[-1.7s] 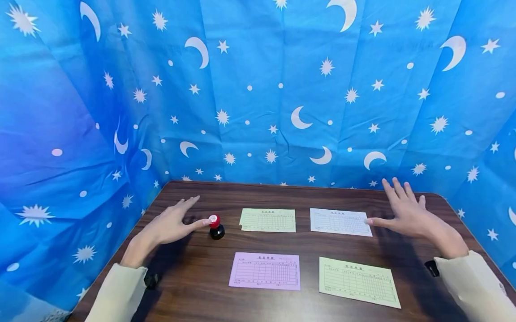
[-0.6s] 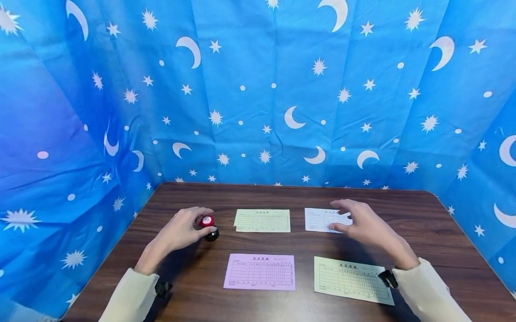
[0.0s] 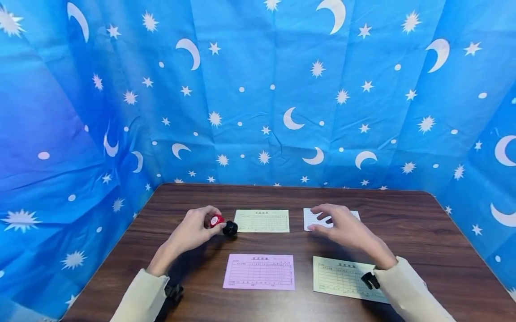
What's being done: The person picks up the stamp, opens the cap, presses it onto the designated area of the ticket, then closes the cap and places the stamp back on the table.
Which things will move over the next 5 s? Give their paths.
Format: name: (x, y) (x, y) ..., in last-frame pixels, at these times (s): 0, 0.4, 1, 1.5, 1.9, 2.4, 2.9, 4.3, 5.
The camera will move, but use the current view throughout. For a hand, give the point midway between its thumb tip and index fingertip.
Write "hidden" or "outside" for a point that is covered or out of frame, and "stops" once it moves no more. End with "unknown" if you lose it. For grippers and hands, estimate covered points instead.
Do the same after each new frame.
red-handled stamp with black base: (223, 224) (240, 218) (260, 222) (265, 222) (266, 224) (261, 224) (248, 225) (185, 213) (181, 215)
round black stamp cap: (233, 231) (252, 219) (275, 222) (280, 222) (281, 222) (283, 223) (280, 224) (241, 235) (220, 244)
left hand: (211, 221) (225, 216) (243, 220) (248, 221) (251, 223) (246, 223) (233, 223) (170, 212) (167, 213)
right hand: (297, 219) (283, 220) (263, 222) (264, 221) (266, 222) (269, 222) (265, 225) (229, 236) (208, 244)

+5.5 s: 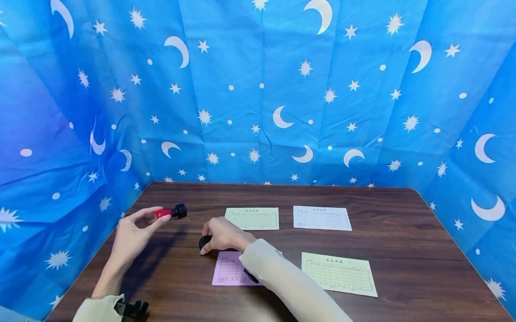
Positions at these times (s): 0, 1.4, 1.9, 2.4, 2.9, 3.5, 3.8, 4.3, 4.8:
red-handled stamp with black base: (171, 213) (180, 213) (188, 214) (196, 215) (210, 215) (228, 214) (235, 214) (251, 212) (264, 212)
left hand: (156, 211) (166, 211) (173, 213) (182, 213) (197, 212) (215, 211) (223, 208) (244, 203) (256, 204)
right hand: (193, 243) (207, 223) (232, 217) (254, 222) (263, 220) (262, 222) stops

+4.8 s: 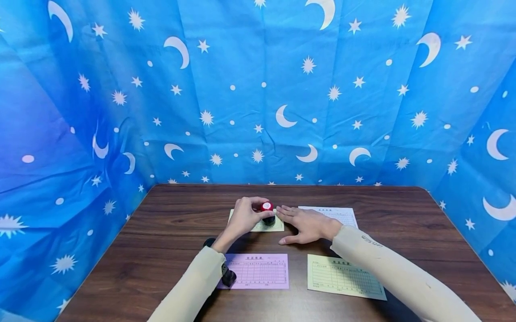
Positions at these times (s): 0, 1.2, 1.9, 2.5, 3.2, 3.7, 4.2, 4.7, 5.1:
red-handled stamp with black base: (268, 213) (273, 215) (274, 216) (274, 215) (262, 211) (257, 212) (258, 212) (262, 214) (266, 214)

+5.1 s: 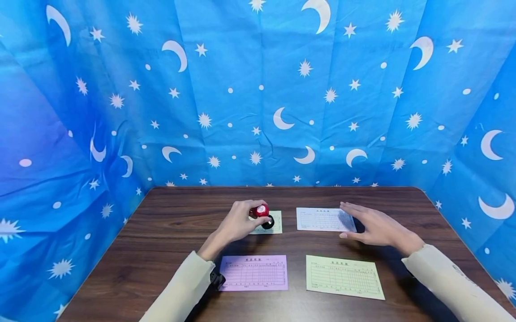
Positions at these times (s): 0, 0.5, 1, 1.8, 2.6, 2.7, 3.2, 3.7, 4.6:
red-handled stamp with black base: (264, 216) (267, 217) (277, 217) (319, 210) (342, 214) (345, 215) (348, 217) stops
left hand: (258, 211) (260, 213) (270, 212) (312, 204) (335, 209) (336, 210) (340, 214) stops

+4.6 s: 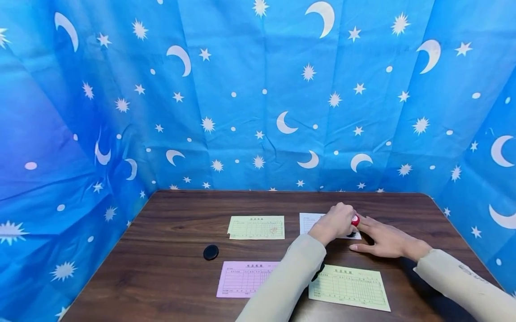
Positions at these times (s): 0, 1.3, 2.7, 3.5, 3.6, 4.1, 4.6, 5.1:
red-handled stamp with black base: (354, 224) (335, 211) (277, 229) (263, 241) (264, 243) (265, 250) (271, 265) (276, 275)
left hand: (343, 223) (327, 210) (272, 225) (259, 238) (259, 240) (259, 247) (265, 261) (270, 273)
right hand: (336, 229) (336, 229) (327, 232) (281, 278) (277, 283) (273, 290) unknown

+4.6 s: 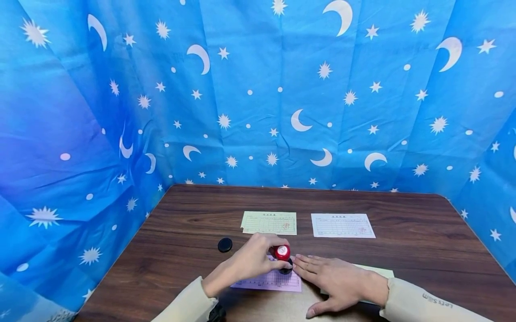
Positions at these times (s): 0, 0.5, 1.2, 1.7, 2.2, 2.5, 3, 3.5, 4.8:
red-handled stamp with black base: (284, 259) (288, 269) (289, 271) (290, 272) (290, 272) (290, 271) (276, 257) (264, 246) (286, 245)
left hand: (278, 255) (283, 267) (283, 267) (283, 267) (284, 267) (284, 268) (271, 257) (261, 244) (278, 241)

